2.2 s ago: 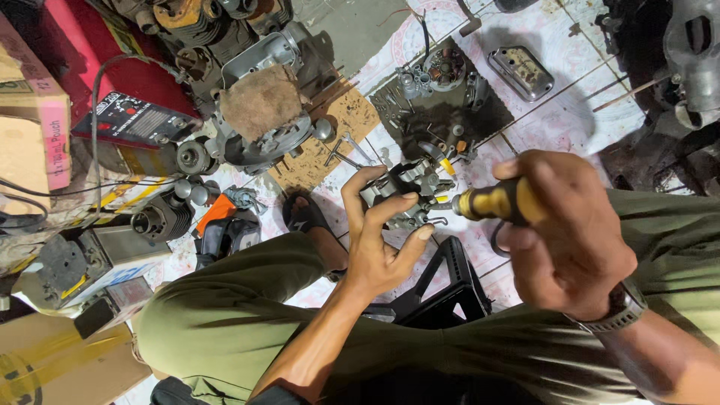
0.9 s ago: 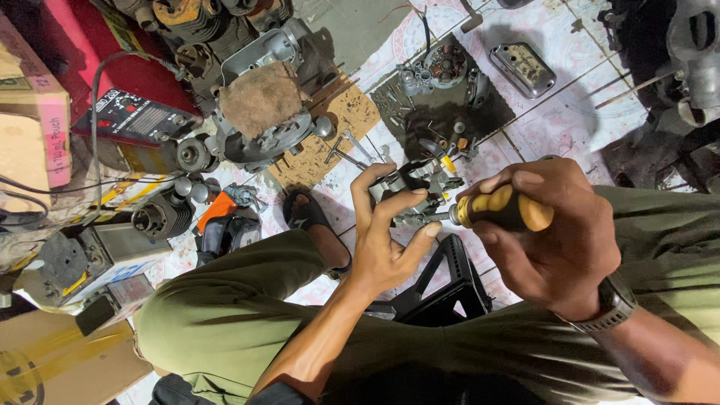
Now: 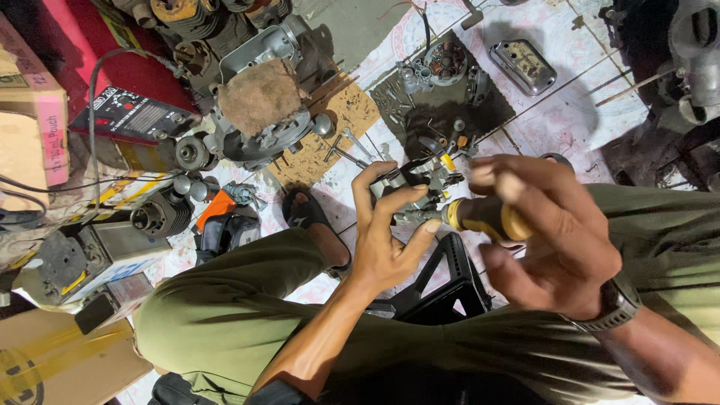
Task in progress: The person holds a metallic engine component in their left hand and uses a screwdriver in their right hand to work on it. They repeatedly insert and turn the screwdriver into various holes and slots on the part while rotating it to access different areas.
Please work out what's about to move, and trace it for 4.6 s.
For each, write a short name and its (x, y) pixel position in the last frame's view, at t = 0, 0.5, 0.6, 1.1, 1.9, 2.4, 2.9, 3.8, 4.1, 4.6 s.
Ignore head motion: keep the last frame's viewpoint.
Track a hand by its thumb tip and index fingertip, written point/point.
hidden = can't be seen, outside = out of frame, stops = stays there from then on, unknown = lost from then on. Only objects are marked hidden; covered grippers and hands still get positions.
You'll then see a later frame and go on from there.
right hand: (494, 248)/(505, 181) (510, 235)/(519, 184) (512, 242)/(512, 183) (510, 239)/(510, 191) (499, 251)/(501, 200) (495, 247)/(507, 191) (514, 233)/(513, 167) (490, 233)/(498, 188) (486, 232)/(502, 181) (480, 255)/(490, 187)

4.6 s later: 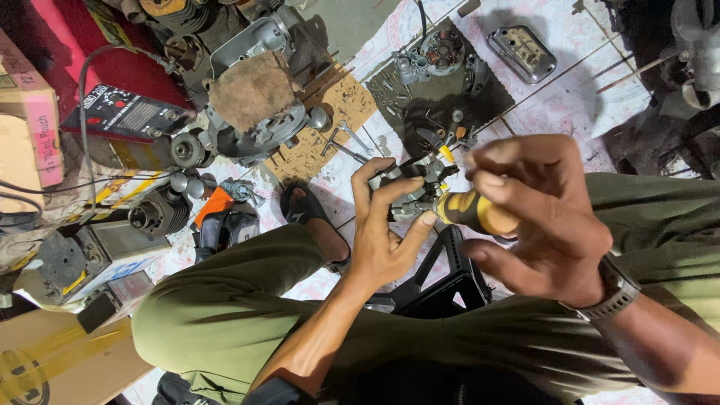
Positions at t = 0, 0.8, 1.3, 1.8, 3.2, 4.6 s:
yellow and black screwdriver: (471, 209) (478, 202) (474, 200) (477, 199) (478, 182) (530, 168)
right hand: (474, 251)/(483, 181) (506, 229)/(508, 162) (494, 225)/(507, 169) (466, 241)/(495, 162) (431, 222)/(434, 192) (525, 185)/(579, 124)

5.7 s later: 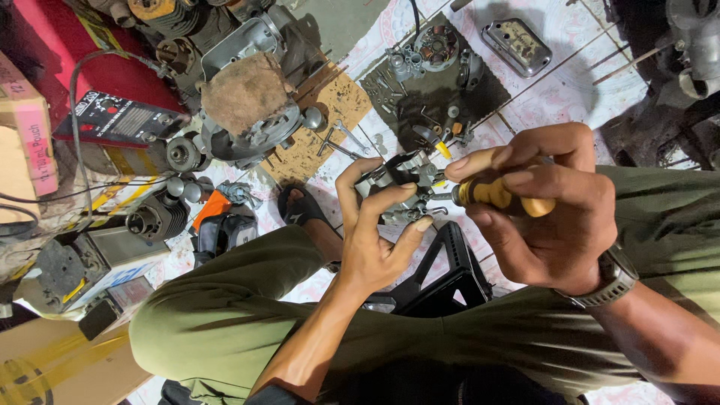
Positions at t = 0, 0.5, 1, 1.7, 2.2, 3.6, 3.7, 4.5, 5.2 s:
yellow and black screwdriver: (495, 192) (496, 194) (496, 195) (490, 190) (491, 186) (488, 191) (491, 193) (490, 195) (533, 171)
right hand: (485, 213)/(519, 187) (488, 211)/(525, 188) (486, 214)/(521, 191) (516, 219)/(515, 156) (523, 220)/(527, 150) (519, 228)/(516, 160) (503, 215)/(507, 173) (498, 231)/(503, 173) (560, 179)/(504, 186)

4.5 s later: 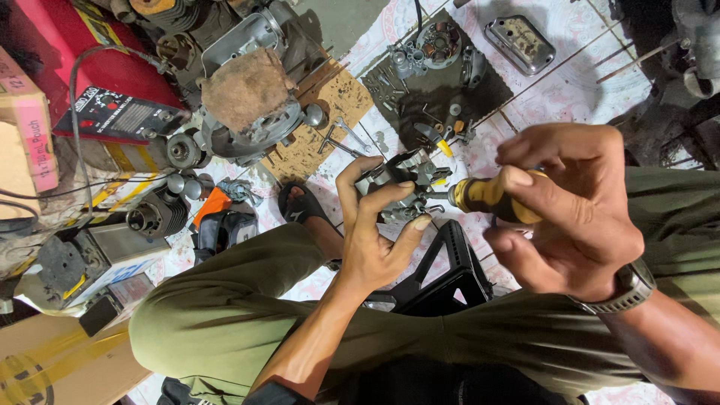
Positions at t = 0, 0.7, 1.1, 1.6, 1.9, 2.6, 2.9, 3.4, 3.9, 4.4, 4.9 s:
yellow and black screwdriver: (493, 195) (536, 170) (494, 183) (490, 186) (488, 190) (490, 186) (492, 184) (490, 186) (487, 180) (483, 173) (486, 179)
left hand: (421, 217)/(407, 188) (421, 217)/(406, 187) (424, 223)/(412, 191) (427, 222)/(415, 193) (428, 223)/(417, 193) (429, 225)/(419, 194) (427, 223)/(418, 192) (423, 218)/(416, 188) stops
right hand: (500, 230)/(507, 172) (565, 178)/(507, 185) (436, 201)/(478, 180) (444, 217)/(437, 192) (453, 211)/(443, 197) (454, 210)/(441, 197) (454, 208)/(441, 194) (444, 221)/(434, 197) (448, 208)/(436, 199) (440, 212)/(434, 187) (456, 198)/(436, 192)

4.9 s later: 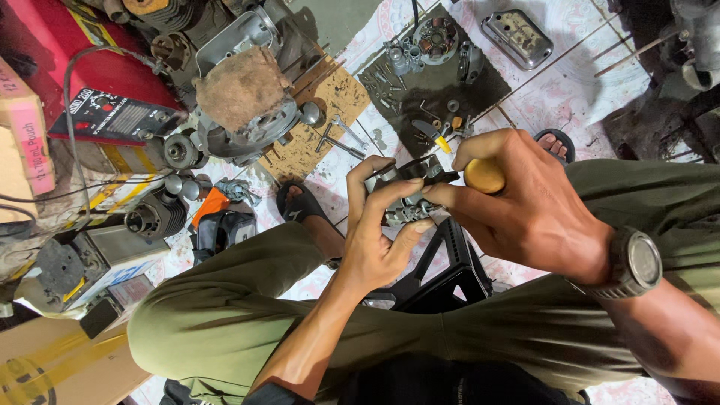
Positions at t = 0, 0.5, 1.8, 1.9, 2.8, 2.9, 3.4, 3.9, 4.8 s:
metal carburetor body: (403, 185) (402, 185) (387, 188) (387, 188) (388, 185) (388, 185) (389, 177) (374, 179) (317, 136)
yellow and black screwdriver: (484, 175) (487, 174) (482, 167) (481, 168) (498, 174) (498, 174) (496, 204) (536, 177) (445, 160)
small metal carburetor cap: (419, 207) (419, 208) (416, 198) (415, 198) (431, 191) (432, 190) (472, 171) (521, 114) (445, 122)
metal coil spring: hidden hidden hidden hidden (406, 192) (406, 192) (439, 171) hidden hidden
left hand: (423, 221)/(414, 182) (422, 223)/(416, 184) (419, 215)/(407, 174) (419, 214)/(407, 174) (411, 214)/(398, 171) (411, 212)/(398, 169) (399, 216)/(353, 156) (396, 219)/(335, 162) (335, 161)/(278, 131)
right hand: (454, 195)/(433, 189) (451, 198)/(435, 192) (442, 200)/(430, 183) (439, 201)/(427, 182) (458, 195)/(446, 183) (461, 193)/(445, 181) (499, 175)/(486, 160) (549, 117)/(536, 111) (436, 125)/(439, 123)

